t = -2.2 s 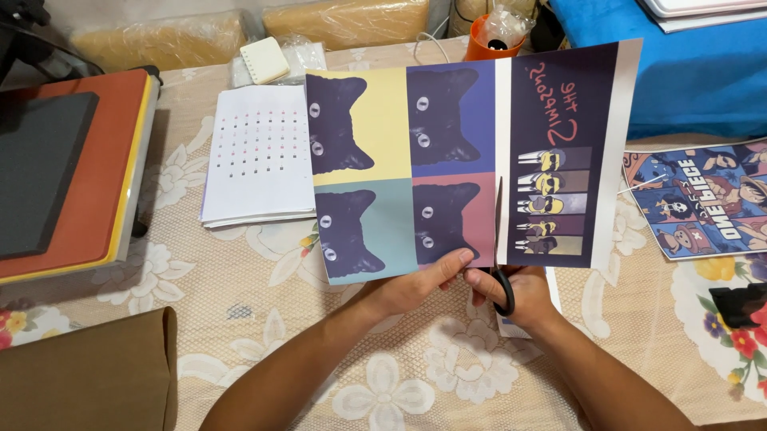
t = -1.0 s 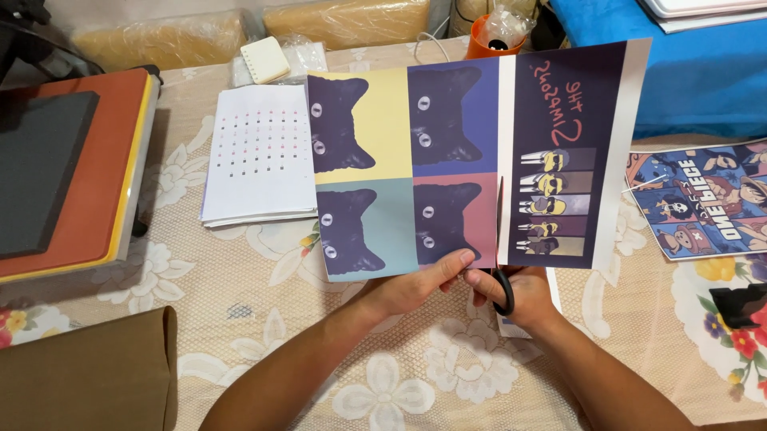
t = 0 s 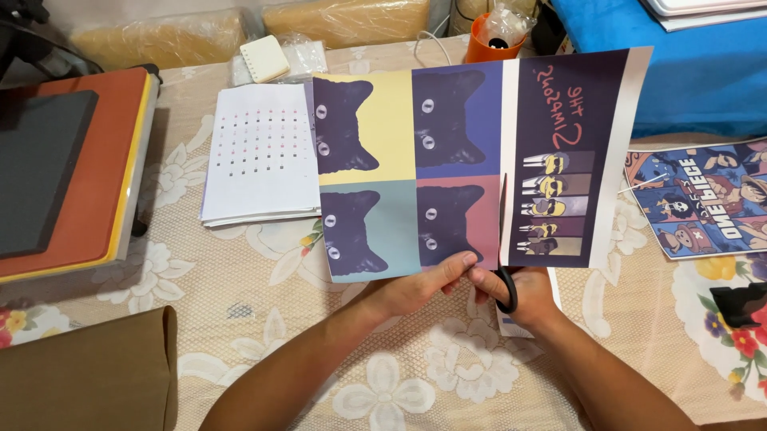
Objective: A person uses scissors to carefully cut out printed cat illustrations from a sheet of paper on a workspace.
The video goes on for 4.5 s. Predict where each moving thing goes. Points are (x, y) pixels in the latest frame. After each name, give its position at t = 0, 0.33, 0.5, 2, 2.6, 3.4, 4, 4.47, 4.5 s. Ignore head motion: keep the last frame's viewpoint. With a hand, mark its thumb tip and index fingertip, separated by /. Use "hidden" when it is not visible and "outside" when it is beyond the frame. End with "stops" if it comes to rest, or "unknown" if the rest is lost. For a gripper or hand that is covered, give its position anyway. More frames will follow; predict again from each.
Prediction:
printed sheet with cat and Simpsons pictures: (467, 175) (469, 176) (469, 176) (474, 180) (476, 181) (480, 184) stops
left hand: (473, 264)/(476, 283) (469, 262)/(472, 282) (468, 262)/(471, 282) (481, 266)/(482, 284) (478, 264)/(478, 282) (482, 271)/(491, 271) stops

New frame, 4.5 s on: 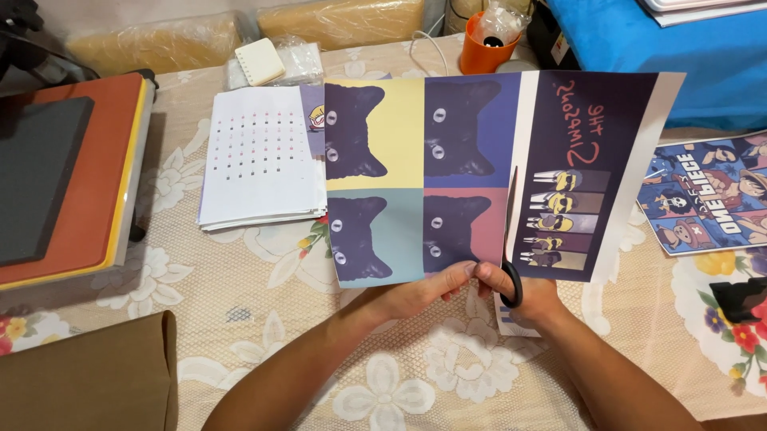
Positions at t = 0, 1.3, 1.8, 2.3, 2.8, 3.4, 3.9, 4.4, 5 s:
printed sheet with cat and Simpsons pictures: (481, 187) (486, 191) (487, 192) (488, 193) (488, 189) (420, 240) (401, 256) stops
black-handled scissors: (507, 247) (510, 245) (510, 245) (511, 247) (513, 244) (463, 281) (449, 289) (448, 284) (455, 289)
left hand: (480, 273)/(489, 270) (494, 279)/(505, 275) (498, 277)/(512, 273) (497, 279)/(508, 274) (398, 323)/(428, 279) (307, 172)/(260, 105) (385, 188)/(411, 197) (375, 211)/(403, 179) (377, 206)/(397, 184)
right hand: (474, 272)/(485, 296) (481, 273)/(489, 290) (481, 270)/(487, 290) (484, 273)/(489, 296) (485, 262)/(491, 294) (443, 306)/(468, 334) (435, 320)/(457, 332) (433, 315)/(454, 322) (439, 317)/(468, 336)

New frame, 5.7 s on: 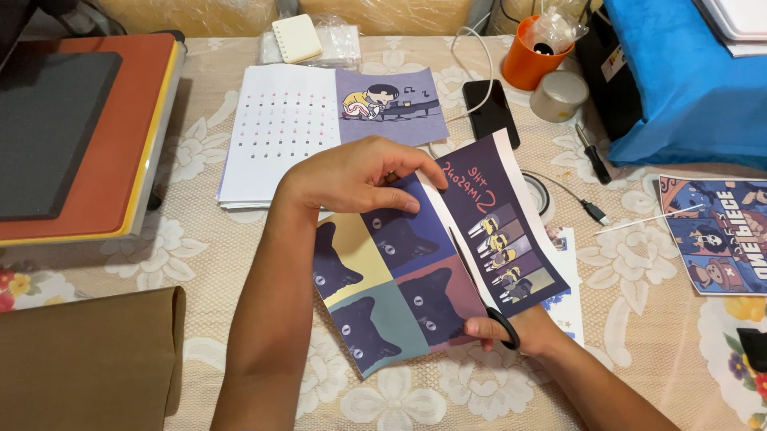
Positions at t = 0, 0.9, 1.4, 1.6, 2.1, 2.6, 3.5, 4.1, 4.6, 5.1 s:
right hand: (466, 323)/(467, 310) (469, 324)/(472, 318) (468, 323)/(480, 318) (470, 323)/(482, 334) (470, 326)/(484, 326) (468, 326)/(470, 293) (467, 325)/(471, 317) (455, 324)/(478, 324) (450, 326)/(473, 324) (469, 325)/(464, 299)

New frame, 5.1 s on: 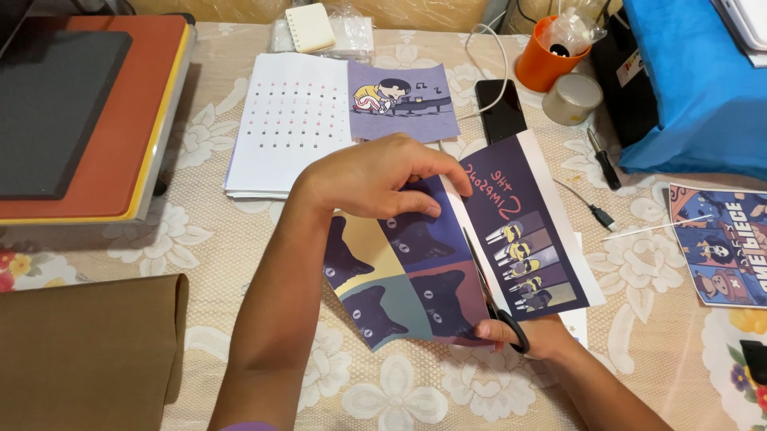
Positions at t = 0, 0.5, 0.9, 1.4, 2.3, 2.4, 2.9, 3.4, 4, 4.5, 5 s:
printed sheet with cat and Simpsons pictures: (453, 262) (462, 266) (455, 255) (414, 220) (413, 225) (408, 228) (412, 229) (418, 247) (428, 241) (446, 251) (445, 251)
black-handled scissors: (489, 298) (498, 298) (497, 295) (570, 313) (513, 272) (509, 275) (512, 284) (510, 281) (502, 273) (497, 256) (488, 253)
left hand: (439, 212)/(467, 197) (446, 215)/(475, 200) (435, 205)/(467, 189) (396, 173)/(422, 153) (399, 194)/(430, 170) (395, 192)/(426, 168) (388, 182)/(421, 151) (396, 211)/(433, 176) (404, 184)/(435, 156) (427, 187)/(458, 159) (426, 196)/(459, 169)
right hand: (474, 325)/(469, 299) (486, 322)/(457, 274) (490, 326)/(485, 254) (573, 366)/(537, 312) (535, 321)/(470, 264) (535, 326)/(468, 270) (545, 320)/(468, 274) (543, 321)/(474, 275) (536, 331)/(454, 264) (517, 310)/(487, 285) (501, 302)/(484, 282)

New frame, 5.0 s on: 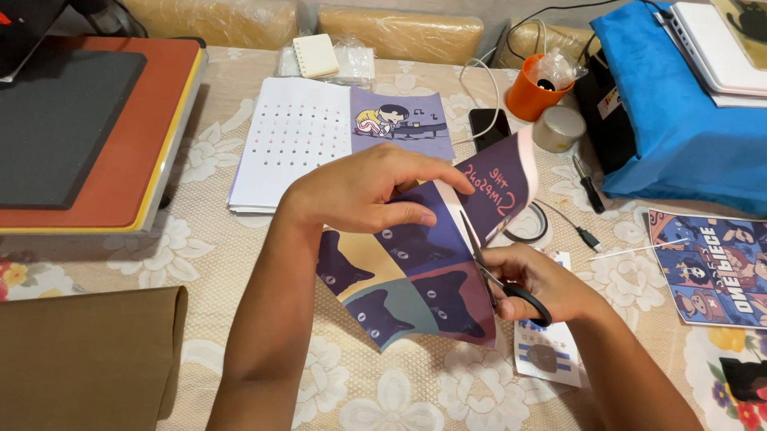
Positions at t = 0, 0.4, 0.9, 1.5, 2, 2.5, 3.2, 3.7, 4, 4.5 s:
right hand: (497, 314)/(480, 296) (484, 321)/(487, 310) (469, 310)/(473, 305) (467, 317)/(466, 303) (469, 319)/(472, 305) (468, 317)/(472, 305) (467, 313)/(470, 300) (470, 313)/(473, 300) stops

